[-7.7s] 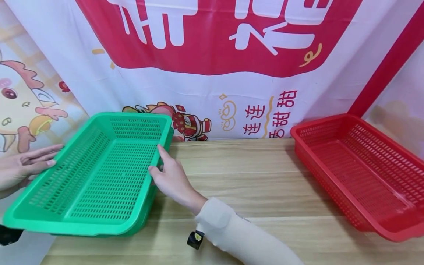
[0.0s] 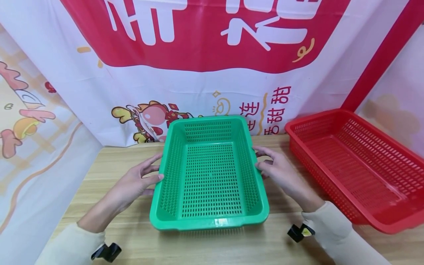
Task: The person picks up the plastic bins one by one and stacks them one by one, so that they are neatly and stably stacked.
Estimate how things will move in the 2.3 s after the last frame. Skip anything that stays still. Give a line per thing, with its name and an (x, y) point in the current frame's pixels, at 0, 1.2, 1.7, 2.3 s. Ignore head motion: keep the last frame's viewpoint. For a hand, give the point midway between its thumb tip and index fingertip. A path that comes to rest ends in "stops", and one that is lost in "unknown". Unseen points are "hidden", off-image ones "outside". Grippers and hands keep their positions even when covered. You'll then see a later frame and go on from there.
left hand: (160, 163) (195, 181) (239, 188) (292, 188)
right hand: (251, 154) (288, 155) (317, 156) (352, 151)

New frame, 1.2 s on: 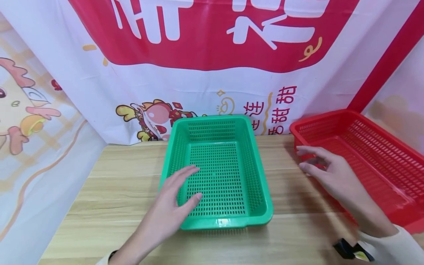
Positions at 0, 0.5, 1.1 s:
left hand: (199, 180) (244, 188) (297, 189)
right hand: (293, 156) (323, 157) (359, 152)

